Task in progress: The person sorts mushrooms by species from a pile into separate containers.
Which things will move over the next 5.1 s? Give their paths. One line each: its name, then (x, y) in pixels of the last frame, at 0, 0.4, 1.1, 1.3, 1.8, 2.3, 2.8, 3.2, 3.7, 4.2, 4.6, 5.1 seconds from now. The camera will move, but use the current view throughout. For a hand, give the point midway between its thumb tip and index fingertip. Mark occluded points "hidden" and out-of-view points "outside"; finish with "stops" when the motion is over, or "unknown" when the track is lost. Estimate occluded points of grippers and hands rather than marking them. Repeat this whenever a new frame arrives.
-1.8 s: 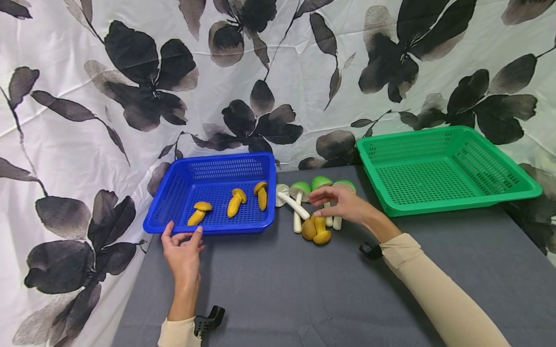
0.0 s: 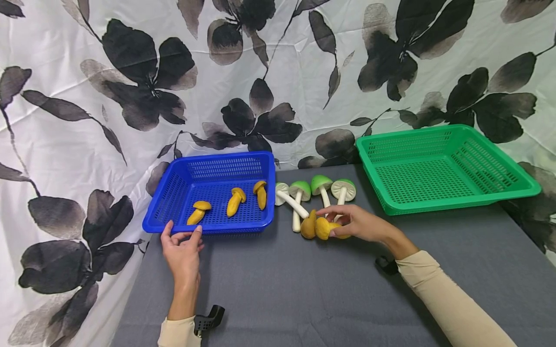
yellow toy mushroom: (328, 228) (329, 218) (330, 208) (330, 206) (328, 197) (321, 193) (310, 189) (299, 187) (287, 186) (275, 186) (270, 185) (264, 184)
right hand: (330, 225) (331, 213) (331, 197) (332, 195) (332, 187) (326, 182) (315, 178) (305, 175) (293, 174) (281, 173) (276, 174) (269, 174)

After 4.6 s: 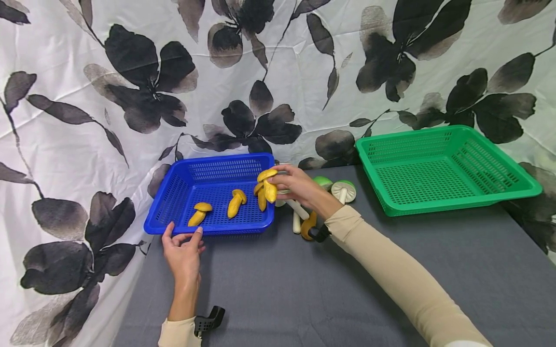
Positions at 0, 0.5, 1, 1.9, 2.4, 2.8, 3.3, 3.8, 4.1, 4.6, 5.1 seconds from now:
yellow toy mushroom: (268, 185) (263, 184) (242, 212) stops
darker yellow toy mushroom: (308, 227) (308, 227) (308, 227) (308, 227) (308, 227) (308, 227) (308, 227) (312, 231) (312, 234) (305, 224) (314, 214)
right hand: (275, 174) (269, 174) (269, 171) (294, 185) (306, 193) (313, 202) (317, 221) (319, 229) (317, 233) (309, 223) (318, 205)

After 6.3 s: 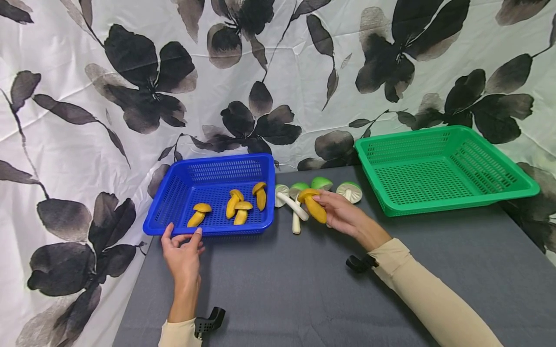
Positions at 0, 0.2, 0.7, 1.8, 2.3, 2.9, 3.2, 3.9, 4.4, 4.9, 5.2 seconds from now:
darker yellow toy mushroom: (313, 206) (311, 203) (304, 195) (281, 181) (270, 177) (261, 178) (220, 200) stops
left hand: (190, 226) (190, 225) (190, 226) (190, 226) (190, 225) (190, 225) (190, 226) (190, 226) (191, 226) (201, 208) (215, 198)
right hand: (317, 196) (316, 194) (309, 185) (287, 172) (277, 169) (271, 169) (271, 170) (290, 176) (316, 181) (355, 179) (384, 179)

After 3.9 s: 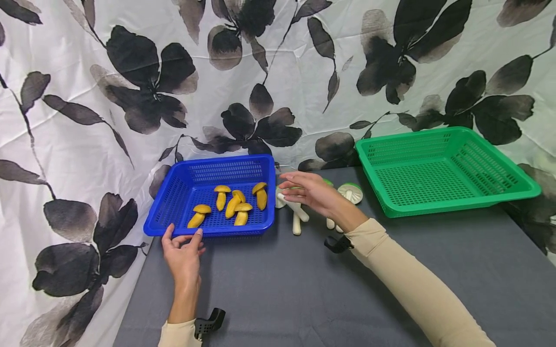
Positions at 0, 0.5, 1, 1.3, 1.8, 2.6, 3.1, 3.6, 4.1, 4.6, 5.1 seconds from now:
green-capped toy mushroom with white stem: (330, 222) (330, 222) (330, 222) (330, 222) (330, 222) (330, 222) (330, 222) (330, 222) (330, 222) (330, 222) (339, 197)
left hand: (190, 227) (191, 226) (201, 208) (215, 198) (239, 190) (268, 185) (296, 188) (322, 193) (341, 194) (353, 199) (357, 203)
right hand: (291, 177) (317, 181) (356, 180) (385, 180) (452, 183) (510, 198) (512, 198) (509, 196) stops

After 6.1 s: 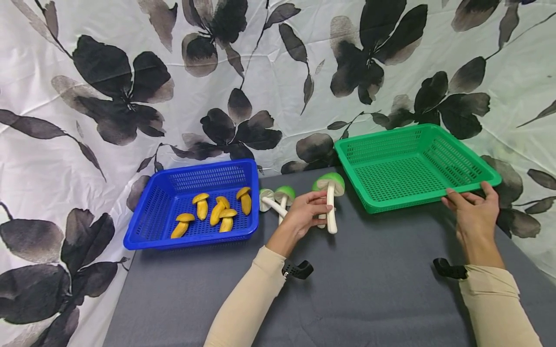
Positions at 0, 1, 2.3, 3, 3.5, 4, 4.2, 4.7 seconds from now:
green-capped toy mushroom with white stem: (330, 200) (340, 172) (360, 157) (404, 174) stops
green-capped toy mushroom with white stem: (321, 207) (321, 207) (321, 207) (321, 207) (321, 207) (333, 201) stops
left hand: (338, 199) (346, 176) (360, 159) (336, 177) (333, 194) (338, 200) stops

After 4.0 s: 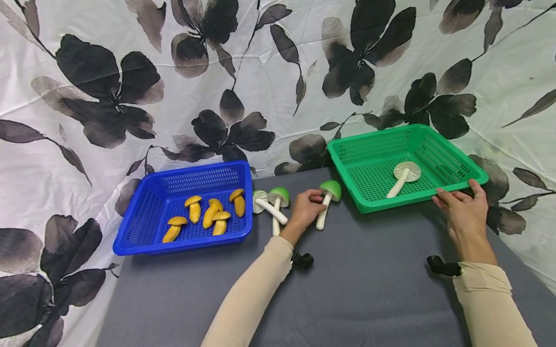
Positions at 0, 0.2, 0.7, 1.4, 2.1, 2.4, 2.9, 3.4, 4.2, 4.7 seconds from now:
green-capped toy mushroom with white stem: (327, 202) (327, 203) (324, 203) (318, 196) (318, 187) (322, 181) (331, 174) (344, 166) (357, 154) (368, 167)
left hand: (331, 200) (333, 203) (331, 203) (324, 196) (325, 186) (329, 181) (338, 172) (350, 164) (364, 153) (363, 158)

